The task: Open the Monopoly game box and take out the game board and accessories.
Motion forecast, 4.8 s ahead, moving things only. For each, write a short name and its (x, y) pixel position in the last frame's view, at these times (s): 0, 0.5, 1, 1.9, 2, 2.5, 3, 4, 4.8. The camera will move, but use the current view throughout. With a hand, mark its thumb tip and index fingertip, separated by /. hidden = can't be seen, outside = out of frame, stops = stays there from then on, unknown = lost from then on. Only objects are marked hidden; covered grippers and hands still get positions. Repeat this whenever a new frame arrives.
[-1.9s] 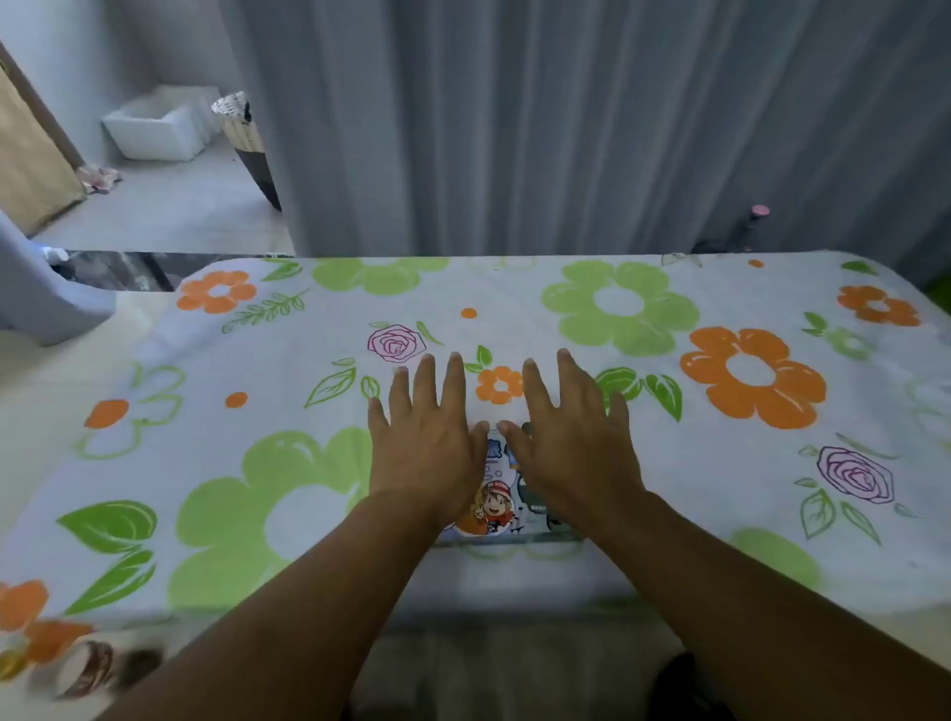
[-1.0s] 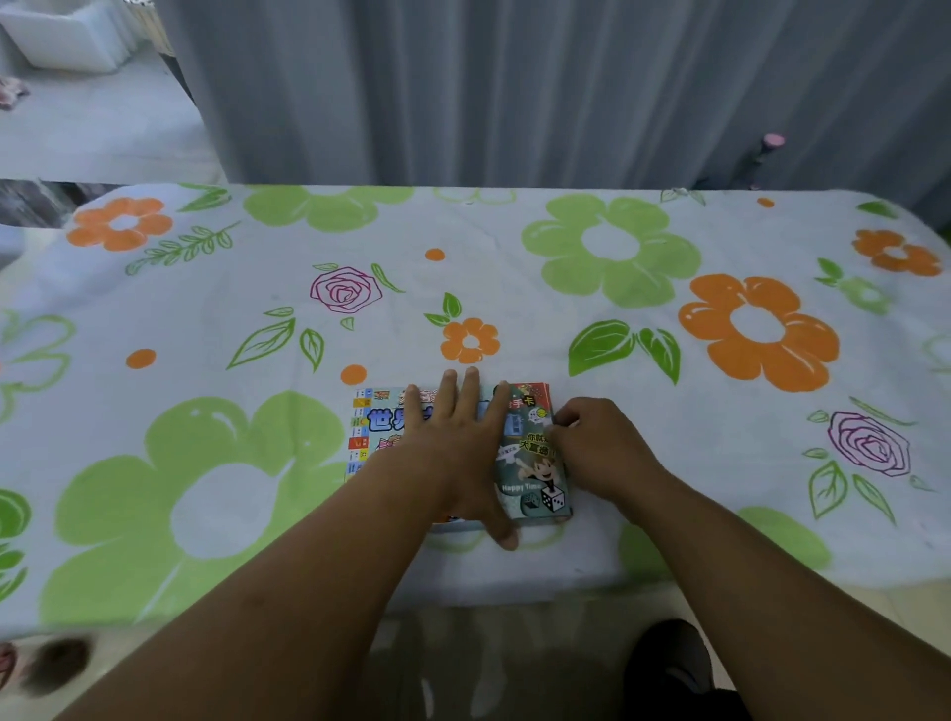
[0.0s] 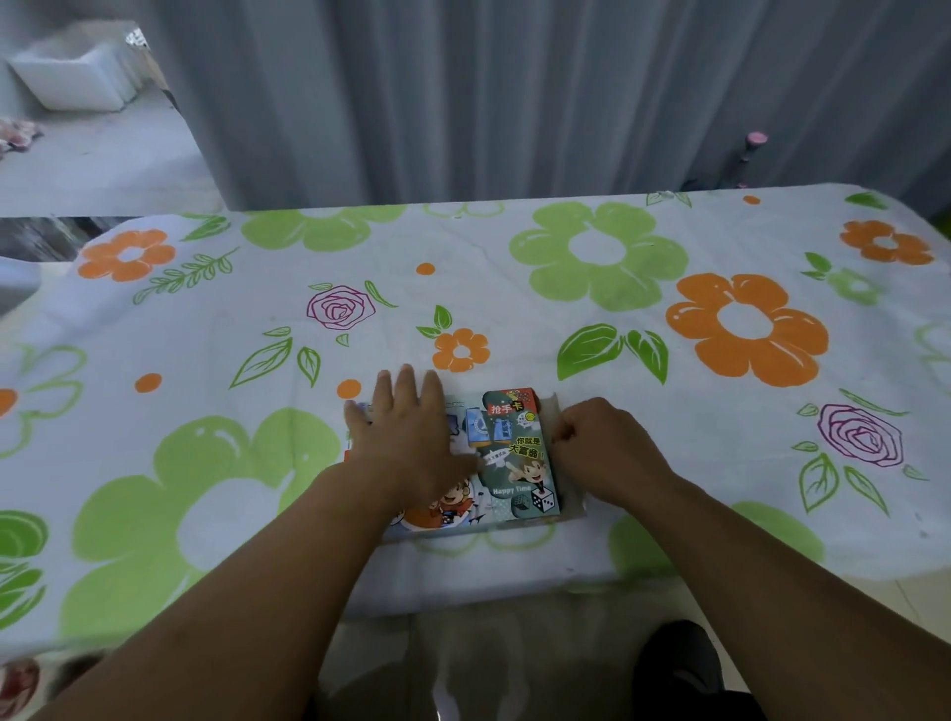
illustrated cardboard game box: (452, 462) (449, 461) (435, 451) (432, 449) (435, 449) (432, 450) (436, 446) stops
left hand: (494, 454)/(430, 363) (429, 420)/(352, 388) (416, 408)/(355, 395) (400, 402)/(349, 394) (401, 403)/(352, 395) (385, 411)/(349, 400) (391, 403)/(354, 397) (385, 407)/(348, 403) (380, 414)/(366, 418)
right hand: (565, 446)/(560, 456) (553, 448)/(542, 453) (529, 439)/(532, 445) (523, 436)/(513, 449) (523, 434)/(514, 449) (534, 439)/(525, 444) (523, 420)/(518, 442) (551, 419)/(538, 439) (551, 426)/(547, 436)

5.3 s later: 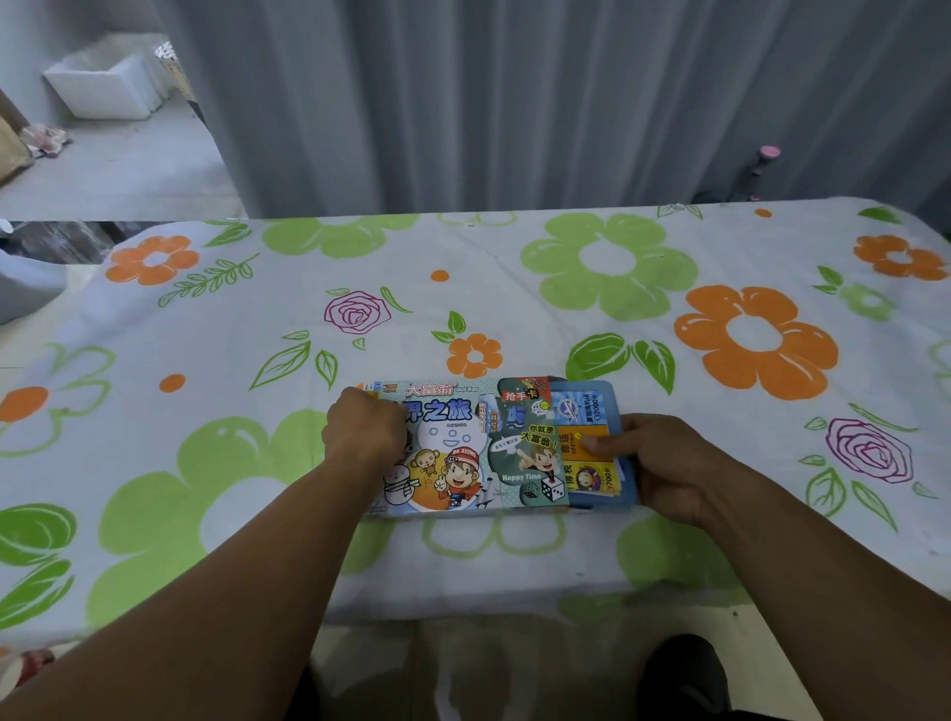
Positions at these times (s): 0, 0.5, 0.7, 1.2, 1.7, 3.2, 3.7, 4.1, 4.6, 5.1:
illustrated cardboard game box: (455, 444) (448, 437) (443, 441) (427, 452) (466, 484) (654, 459) stops
blue plastic accessory tray: (591, 443) (651, 439) (681, 430) (534, 424) (480, 436) (724, 407) stops
colorful foldable paper game board: (584, 443) (660, 430) (692, 423) (545, 412) (491, 423) (717, 387) (721, 385) (737, 370) (719, 325) (503, 334)
clear plastic bag for toy houses: hidden (564, 413) (594, 404) (451, 403) (404, 406) (637, 369) hidden hidden hidden hidden
green and red toy houses: hidden (562, 414) (592, 404) (451, 404) (404, 406) (640, 370) hidden hidden hidden hidden
left hand: (401, 406)/(384, 414) (384, 408)/(386, 416) (384, 412)/(382, 421) (369, 419)/(373, 423) (367, 420)/(380, 423) (686, 392)/(638, 394) (672, 384)/(640, 384) (671, 365)/(666, 391) (652, 345)/(642, 351) (422, 323)/(424, 289)
right hand: (579, 448)/(575, 437) (704, 444)/(688, 429) (740, 438)/(720, 423) (593, 426)/(583, 412) (523, 431)/(532, 425) (754, 383)/(763, 380) (769, 374)/(770, 371) (786, 353)/(786, 360) (793, 313)/(811, 304) (563, 292)/(580, 267)

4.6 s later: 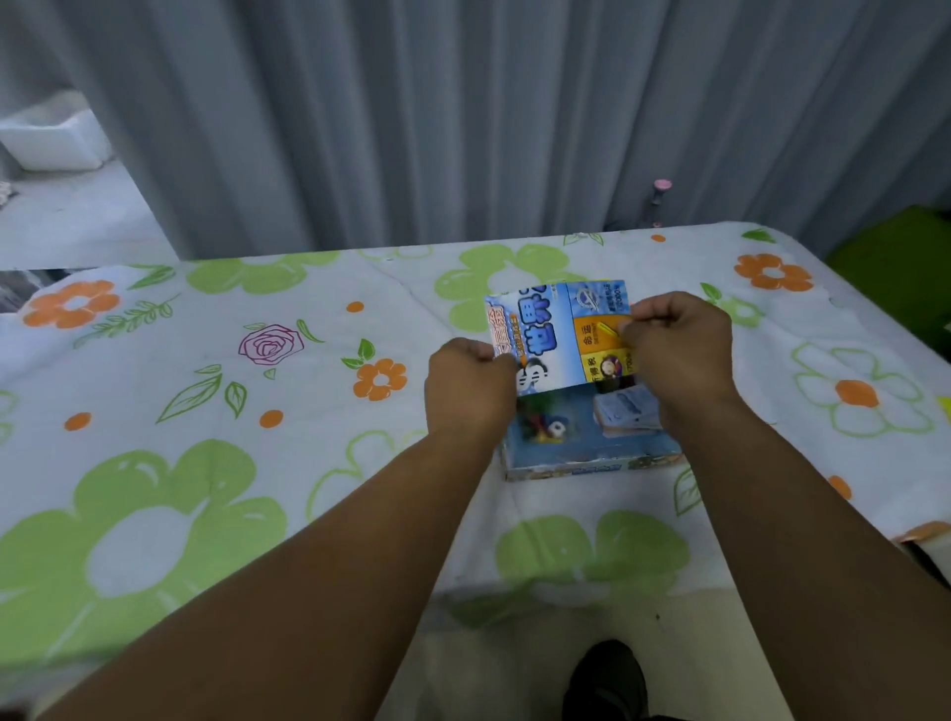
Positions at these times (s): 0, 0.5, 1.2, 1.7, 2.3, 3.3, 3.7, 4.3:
colorful foldable paper game board: (562, 337) (341, 353) (310, 384) (312, 399) (294, 392) (185, 250) (268, 393) (292, 438)
left hand: (508, 358)/(501, 364) (271, 346)/(273, 317) (244, 395)/(242, 421) (228, 406)/(222, 418) (345, 419)/(306, 332) (117, 338)/(158, 293) (217, 474)/(252, 398) (280, 527)/(311, 488)
right hand: (624, 323)/(630, 315) (391, 314)/(403, 292) (359, 371)/(370, 351) (349, 375)/(368, 362) (322, 372)/(348, 360) (334, 307)/(304, 270) (384, 445)/(367, 441) (345, 500)/(351, 447)

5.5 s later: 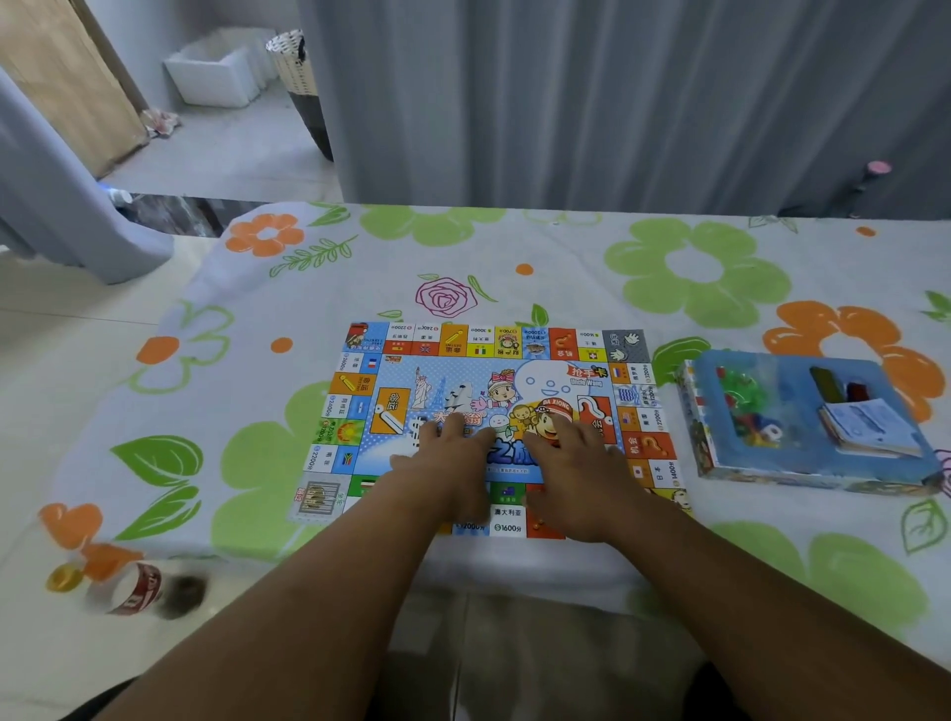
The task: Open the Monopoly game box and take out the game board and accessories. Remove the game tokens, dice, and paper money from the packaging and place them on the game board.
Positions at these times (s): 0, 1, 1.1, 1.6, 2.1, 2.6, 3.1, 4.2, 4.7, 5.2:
clear plastic bag for toy houses: (746, 391) (746, 391) (746, 391) (746, 391) (746, 386) (745, 382) (742, 382) (698, 345) (527, 359) (440, 377)
green and red toy houses: (740, 391) (740, 391) (740, 391) (740, 391) (741, 385) (742, 380) (740, 380) (690, 357) hidden hidden
left hand: (488, 517)/(493, 430) (480, 511)/(489, 429) (481, 509)/(490, 429) (483, 510)/(491, 424) (602, 421)/(587, 352) (622, 427)/(602, 360) (615, 428)/(599, 365) (599, 392)/(588, 332) (558, 400)/(534, 351) (455, 408)/(437, 395)
right hand: (523, 487)/(524, 428) (521, 484)/(525, 429) (520, 485)/(524, 430) (521, 481)/(526, 423) (737, 375)/(740, 353) (762, 387)/(772, 346) (771, 388)/(780, 355) (709, 305)/(701, 296) (540, 352)/(544, 338) (474, 347)/(469, 362)

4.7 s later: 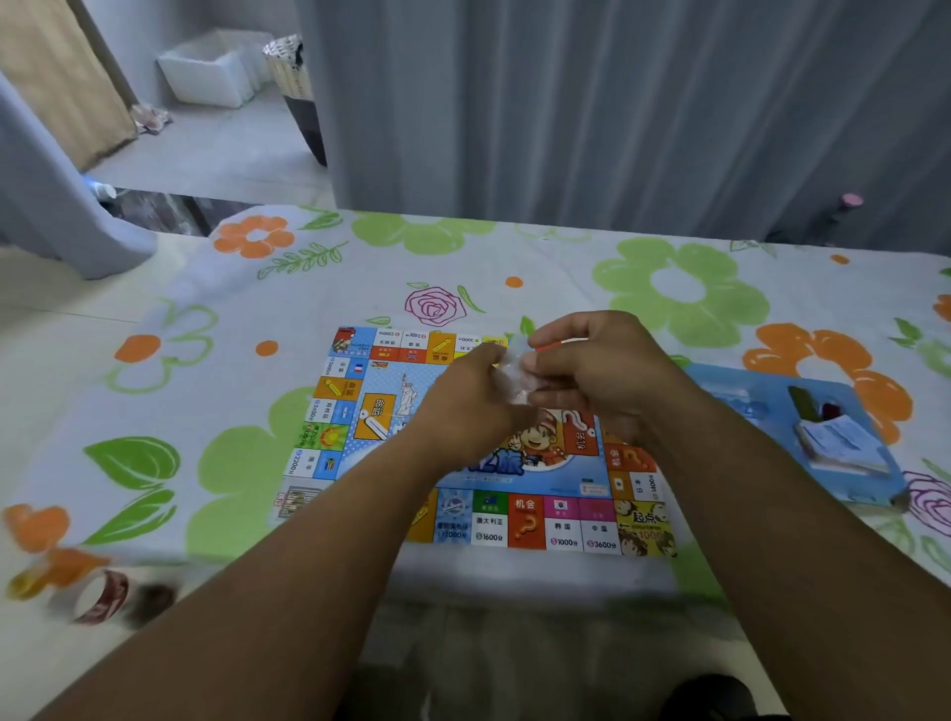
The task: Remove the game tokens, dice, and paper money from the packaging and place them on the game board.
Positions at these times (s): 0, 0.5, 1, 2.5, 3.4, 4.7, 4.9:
clear plastic bag for toy houses: (516, 372) (437, 387) (383, 386) (396, 368) (473, 353) (786, 371) (803, 366)
left hand: (544, 413)/(522, 363) (441, 417)/(423, 404) (391, 436)/(372, 402) (326, 381)/(359, 317) (453, 364)/(432, 338) (738, 432)/(729, 430) (767, 425)/(747, 406)
right hand: (527, 365)/(532, 351) (463, 357)/(457, 372) (404, 392)/(408, 397) (428, 401)/(432, 406) (500, 354)/(509, 348) (829, 343)/(832, 351) (847, 345)/(840, 353)

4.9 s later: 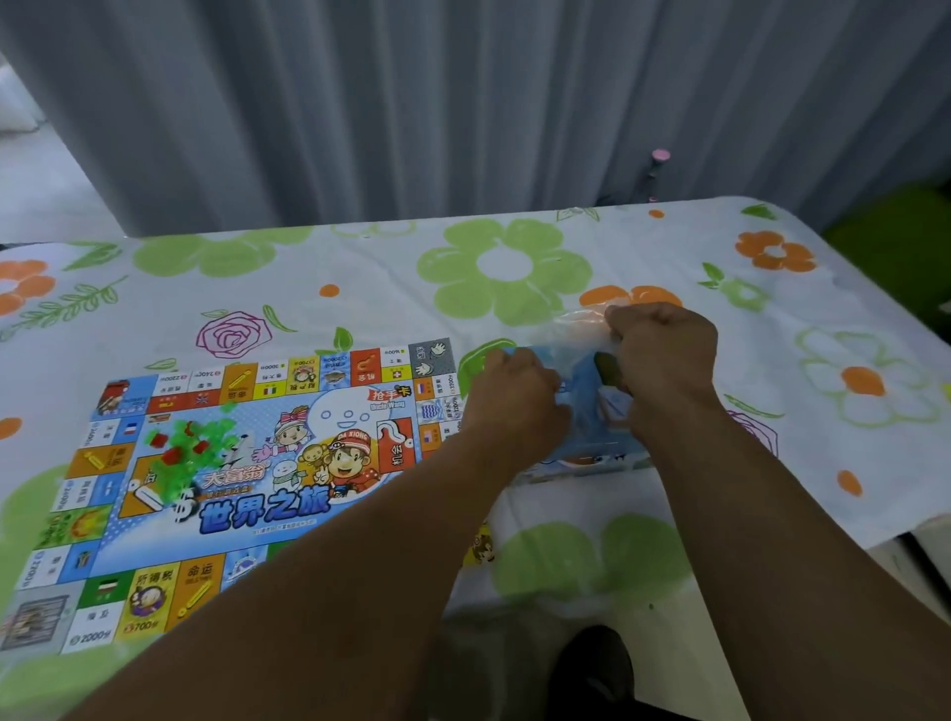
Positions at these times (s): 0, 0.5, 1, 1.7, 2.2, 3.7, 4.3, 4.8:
clear plastic bag for toy houses: (572, 339) (584, 339) (588, 341) (545, 393) (538, 400) stops
small bag of tokens and dice: hidden hidden hidden (448, 399) (433, 412) (314, 473) (368, 498) (382, 513)
left hand: (566, 402)/(554, 383) (572, 413)/(564, 378) (555, 396)/(564, 396) (434, 385)/(422, 385) (429, 399)/(412, 398) (312, 513)/(291, 480) (338, 536)/(349, 492) (341, 520)/(346, 455)
right hand: (610, 310)/(607, 319) (615, 313)/(612, 324) (628, 315)/(625, 311) (578, 378)/(583, 380) (577, 391)/(582, 372) (324, 450)/(344, 473) (383, 501)/(381, 496) (411, 512)/(410, 518)

